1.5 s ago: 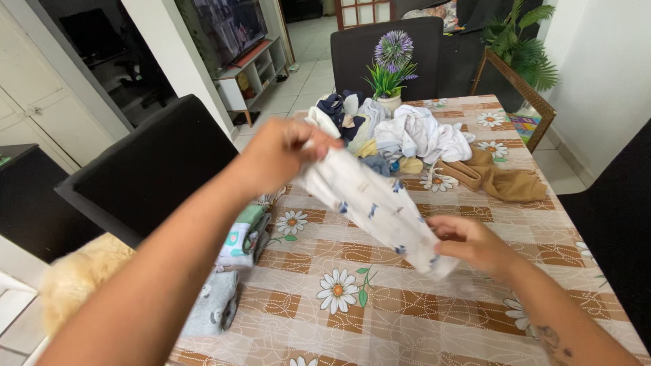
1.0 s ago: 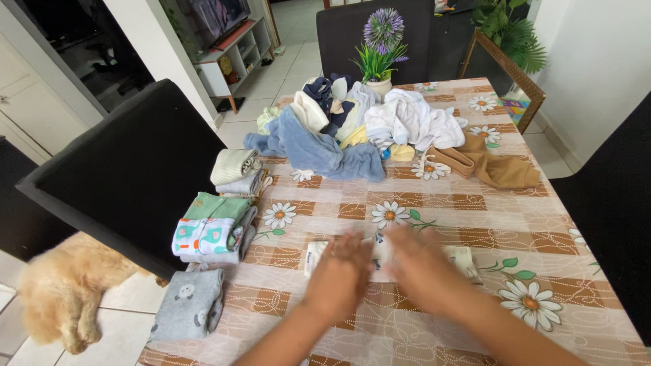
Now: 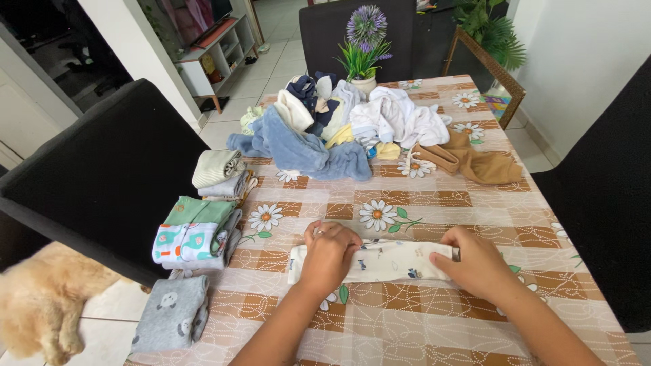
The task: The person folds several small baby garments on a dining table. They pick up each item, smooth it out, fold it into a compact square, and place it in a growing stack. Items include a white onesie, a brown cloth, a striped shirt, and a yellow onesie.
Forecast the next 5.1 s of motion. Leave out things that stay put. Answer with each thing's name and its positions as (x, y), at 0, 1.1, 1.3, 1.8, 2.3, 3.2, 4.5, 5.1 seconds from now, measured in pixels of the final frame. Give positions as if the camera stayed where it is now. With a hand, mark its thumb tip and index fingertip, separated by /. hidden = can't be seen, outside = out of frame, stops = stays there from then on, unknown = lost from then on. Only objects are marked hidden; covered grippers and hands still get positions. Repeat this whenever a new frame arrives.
cream baby pants with blue print: (376, 261) (351, 262) (356, 262) (339, 259) (336, 254) (337, 238) (265, 260) (193, 285)
left hand: (355, 247)/(357, 246) (350, 254)/(348, 242) (351, 272)/(360, 254) (332, 260)/(326, 258) (319, 237)/(305, 246) (362, 249)/(343, 220) (253, 266)/(232, 237) (161, 294)/(154, 283)
right hand: (434, 258)/(446, 246) (397, 254)/(374, 244) (385, 261)/(377, 252) (336, 241)/(339, 234) (334, 227)/(346, 230) (368, 212)/(363, 222) (276, 258)/(276, 251) (195, 285)/(218, 267)

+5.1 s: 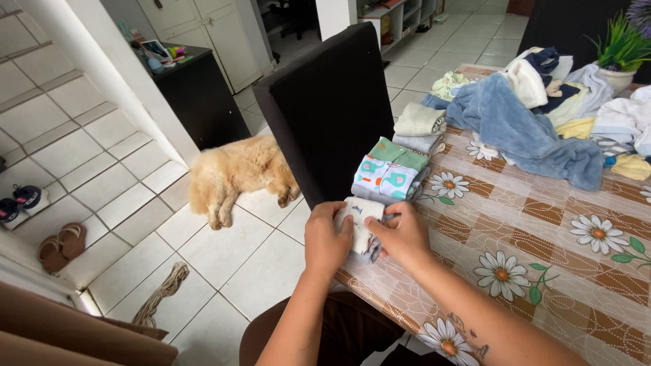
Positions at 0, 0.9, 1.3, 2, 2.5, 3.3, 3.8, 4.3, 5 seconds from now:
cream baby pants with blue print: (360, 223) (348, 229) stops
white footed sleeper with blue collar: (626, 120) (626, 120) (635, 123) outside outside outside (554, 70) (552, 60) (629, 112)
white long-sleeve printed bodysuit: hidden hidden hidden outside (573, 311) (573, 311) (565, 315) (629, 251) (629, 251)
left hand: (347, 218)/(342, 207) (533, 228)/(531, 207) (521, 218)/(526, 208) outside/(617, 137) outside outside outside outside outside
right hand: (368, 224)/(386, 217) (601, 217)/(613, 210) (645, 140)/outside outside outside outside (559, 271)/(560, 247) (605, 197)/(621, 151) outside

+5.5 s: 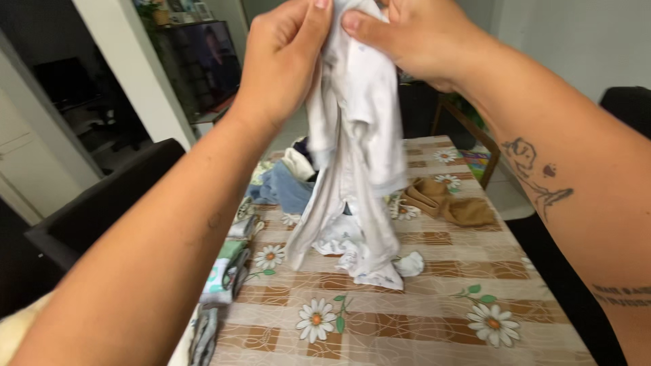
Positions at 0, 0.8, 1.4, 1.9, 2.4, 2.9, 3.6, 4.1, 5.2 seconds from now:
white footed sleeper with blue collar: (351, 137) outside hidden hidden hidden hidden hidden hidden hidden
white long-sleeve printed bodysuit: (364, 259) (364, 259) (343, 267) (313, 270) (292, 254) (306, 237) (324, 203) (363, 240) (346, 239)
left hand: (329, 6)/(334, 13) (465, 299)/(463, 279) (337, 269)/(332, 290) (310, 256)/(308, 243) (280, 234)/(276, 224) (280, 207)/(267, 200) (280, 148)/(274, 149) (305, 204)/(320, 201) (395, 295)/(393, 271)
right hand: (352, 19)/(343, 11) outside (344, 297)/(350, 290) (326, 254)/(323, 240) (330, 240)/(336, 228) (351, 186)/(350, 168) (392, 145)/(395, 139) (357, 308)/(353, 292) (394, 238)/(403, 202)

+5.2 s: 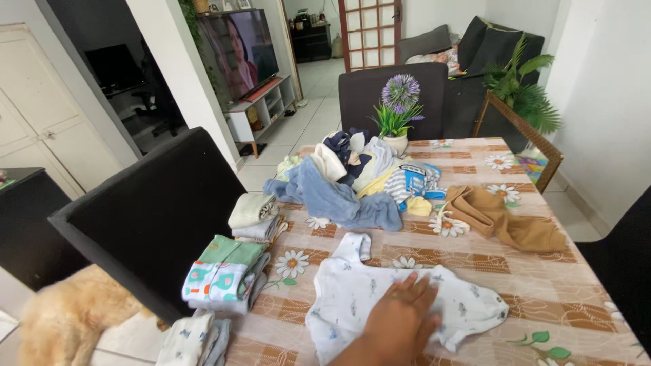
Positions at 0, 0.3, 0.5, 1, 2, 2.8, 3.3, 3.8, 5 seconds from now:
white long-sleeve printed bodysuit: (381, 298) (381, 298) (381, 298) (381, 298) (383, 316) (381, 298) (384, 300) (391, 309) (368, 298)
left hand: (430, 332)/(428, 301) (429, 307)/(424, 282) (403, 273)/(412, 266) (354, 255)/(366, 261) outside (332, 264)/(325, 252) (330, 316)/(311, 314) (389, 359)/(376, 318) (365, 359)/(345, 316)
right hand: (453, 291)/(460, 234) (491, 269)/(496, 237) (495, 285)/(497, 259) (450, 268)/(446, 262) (438, 365)/(431, 346) (421, 312)/(422, 300) (429, 302)/(441, 304) (393, 353)/(386, 330) (344, 251)/(352, 250)

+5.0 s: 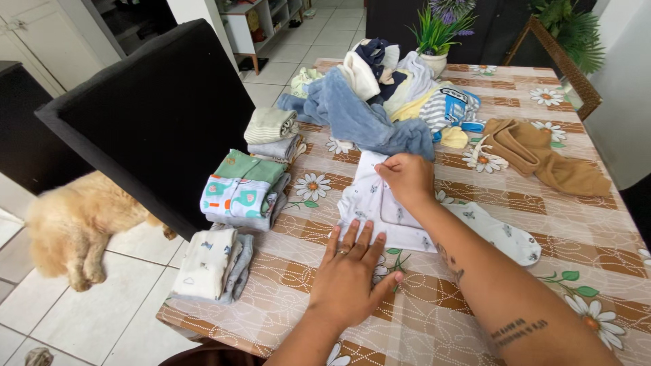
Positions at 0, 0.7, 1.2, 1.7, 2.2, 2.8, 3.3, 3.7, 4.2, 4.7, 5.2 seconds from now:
white long-sleeve printed bodysuit: (412, 216) (407, 218) (412, 224) (422, 225) (428, 224) (407, 227) (412, 230) (400, 230) (393, 228) (408, 232) (412, 232)
left hand: (401, 274)/(379, 233) (401, 278)/(376, 232) (362, 241)/(348, 209) (353, 245)/(361, 233) (403, 254)/(390, 216) (364, 181)/(353, 182) (361, 206)/(369, 168) (355, 218)/(357, 185) (356, 221)/(363, 196) (359, 214)/(359, 206) (373, 211)/(374, 205)
right hand: (377, 168)/(385, 168) (381, 162)/(375, 151) (441, 239)/(441, 240) (449, 262)/(432, 252) (411, 282)/(424, 230) (466, 217)/(464, 203) (480, 238)/(468, 233) (400, 217)/(403, 201) (391, 209)/(392, 167) (427, 217)/(435, 205) (427, 223)/(434, 212)

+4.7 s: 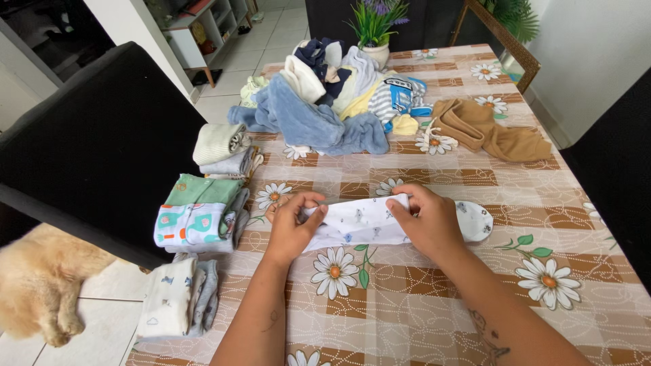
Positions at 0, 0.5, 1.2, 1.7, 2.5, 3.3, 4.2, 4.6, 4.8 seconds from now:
white long-sleeve printed bodysuit: (374, 222) (378, 221) (404, 223) (376, 221) (349, 215) (353, 224) (339, 218) (342, 212) (344, 213)
left hand: (325, 213)/(323, 204) (335, 207)/(336, 201) (383, 244)/(374, 208) (435, 250)/(410, 205) (362, 209)/(358, 208) (389, 267)/(364, 220) (318, 198)/(314, 212) (310, 194)/(304, 200) (309, 193)/(305, 198)
right hand: (389, 204)/(395, 191) (390, 210)/(396, 197) (445, 207)/(455, 180) (438, 219)/(459, 205) (386, 226)/(372, 212) (388, 235)/(375, 222) (346, 188)/(356, 196) (358, 182)/(367, 190) (364, 180)/(372, 199)

